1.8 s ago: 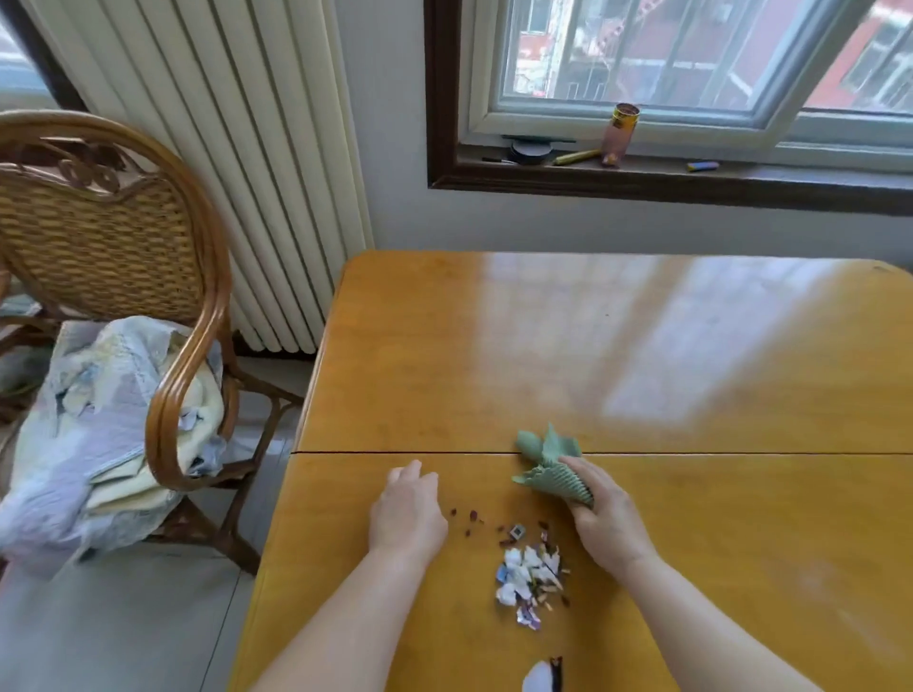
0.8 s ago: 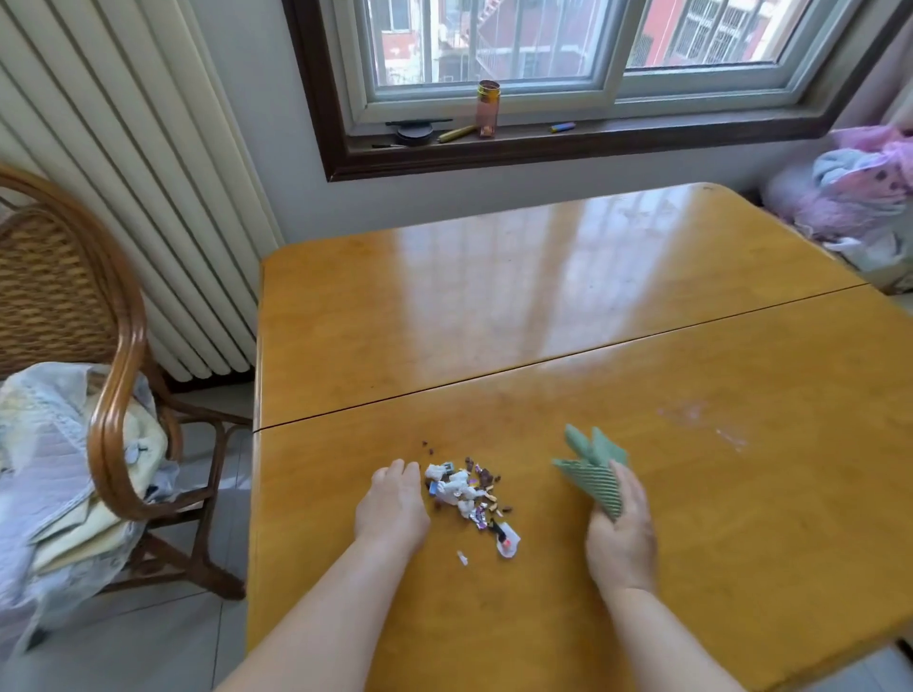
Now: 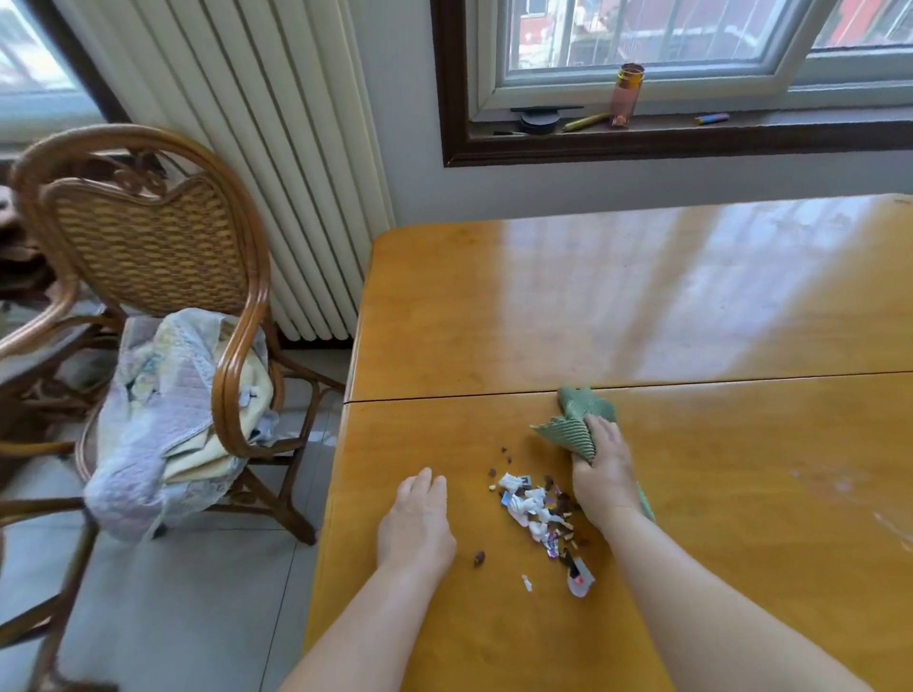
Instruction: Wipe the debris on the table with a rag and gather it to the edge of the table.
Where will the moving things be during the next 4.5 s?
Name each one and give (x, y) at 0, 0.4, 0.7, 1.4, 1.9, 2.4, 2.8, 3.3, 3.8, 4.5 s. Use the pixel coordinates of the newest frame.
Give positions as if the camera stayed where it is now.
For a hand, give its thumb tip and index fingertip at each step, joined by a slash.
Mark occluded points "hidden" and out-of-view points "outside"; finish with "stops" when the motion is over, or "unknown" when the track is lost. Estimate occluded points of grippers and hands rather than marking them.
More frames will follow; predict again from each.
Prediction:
green rag: (579, 427) (510, 480) (595, 500) (611, 599) outside (677, 530) (496, 479) (502, 503) (476, 541) (422, 588)
pile of paper scraps and debris: (541, 517) (531, 548) (531, 546) (503, 559) (503, 559) (503, 559) (486, 560) (449, 631) (449, 631) (452, 647)
left hand: (429, 508)/(436, 455) (427, 503)/(440, 454) (442, 503)/(459, 465) (456, 584)/(451, 525) outside/(428, 623) (393, 658)/(380, 576) (362, 581)/(365, 514) (363, 591)/(372, 523) (372, 689)/(366, 608) outside/(366, 676)
right hand: (581, 456)/(588, 415) (559, 510)/(512, 465) (601, 553)/(596, 493) (629, 666)/(620, 585) outside (670, 569)/(693, 533) (504, 517)/(501, 466) (530, 551)/(508, 495) (508, 585)/(482, 528) (479, 606)/(417, 586)

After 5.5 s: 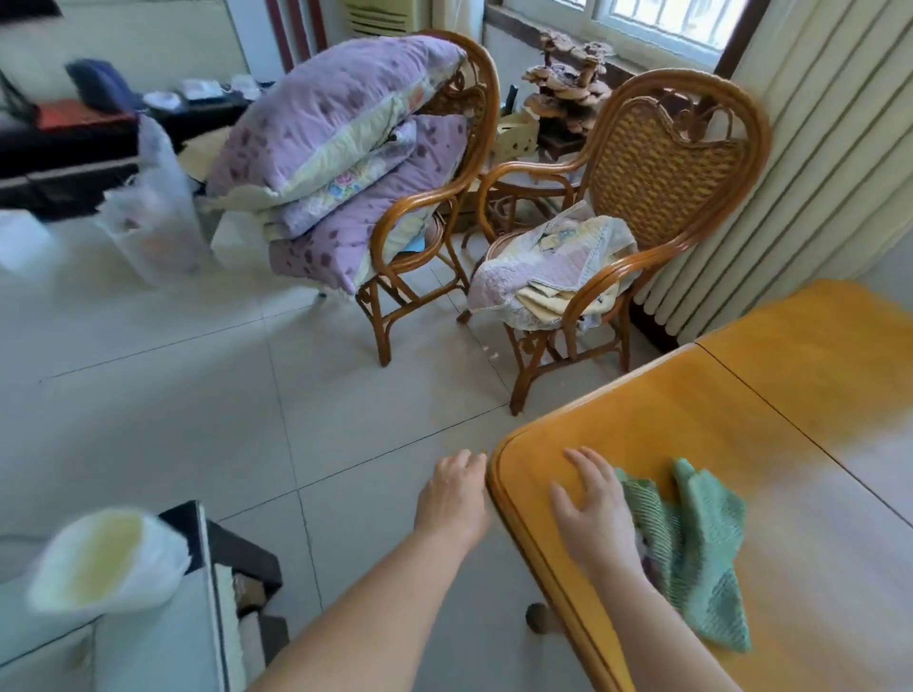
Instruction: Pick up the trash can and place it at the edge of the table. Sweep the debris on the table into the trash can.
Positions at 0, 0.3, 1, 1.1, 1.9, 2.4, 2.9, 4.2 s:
green rag: (696, 549) (696, 549) (696, 549) (696, 549) (696, 549) (696, 549) (672, 517) (580, 422)
pile of paper scraps and debris: (619, 518) (614, 522) (614, 522) (614, 522) (614, 522) (613, 517) (612, 511) (543, 440)
small yellow trash can with plastic liner: (108, 562) (108, 562) (85, 564) (88, 551) (415, 358) (522, 343) (535, 362) (526, 412)
left hand: (469, 485)/(480, 446) (273, 522)/(282, 490) (104, 599)/(124, 574) (92, 594)/(123, 576) (402, 374)/(401, 339) (476, 322)/(480, 321) (505, 327)/(511, 329) (508, 374)/(527, 379)
right hand: (552, 480)/(567, 446) (336, 494)/(333, 468) (178, 533)/(175, 521) (188, 519)/(185, 507) (456, 392)/(442, 398) (566, 356)/(609, 350) (638, 475)/(692, 476) (581, 427)/(586, 400)

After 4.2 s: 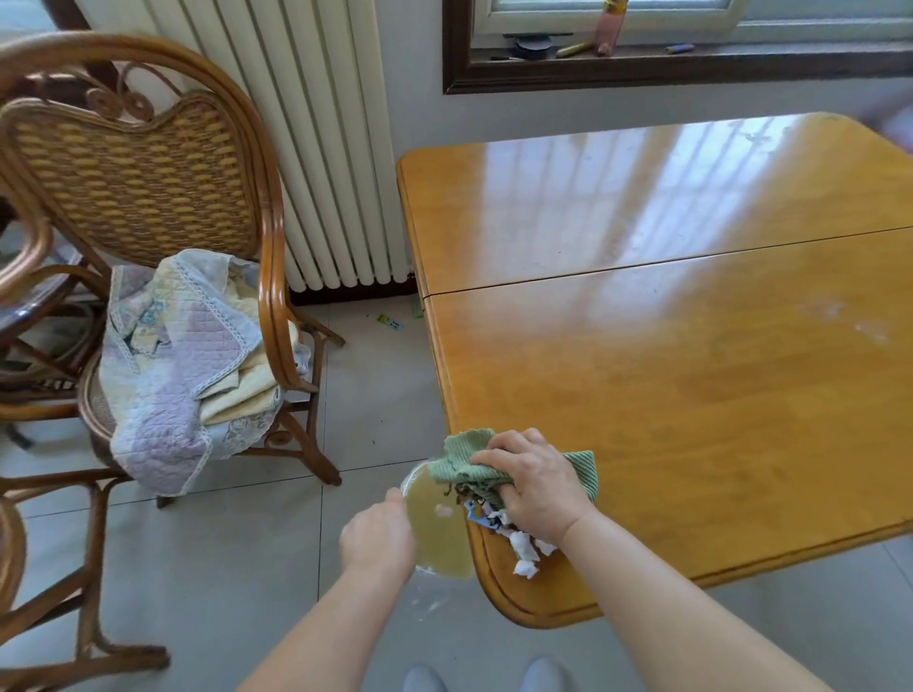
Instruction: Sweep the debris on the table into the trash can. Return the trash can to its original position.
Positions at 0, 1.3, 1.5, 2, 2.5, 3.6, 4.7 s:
green rag: (482, 465) (517, 478) (548, 483) (526, 455) (646, 431) (569, 394) hidden
pile of paper scraps and debris: (506, 531) (425, 568) (419, 568) (408, 541) (396, 502) (399, 521) outside
small yellow trash can with plastic liner: (438, 522) (431, 557) (424, 556) (413, 526) (398, 482) (401, 503) outside
left hand: (380, 527)/(390, 498) (371, 560)/(382, 534) (365, 561)/(375, 539) (353, 532)/(364, 515) (341, 492)/(351, 479) (344, 537)/(341, 528) outside
right hand: (507, 476)/(472, 451) (520, 474)/(520, 450) (547, 489)/(554, 468) (518, 464)/(536, 440) (631, 416)/(666, 418) (557, 419)/(570, 374) outside

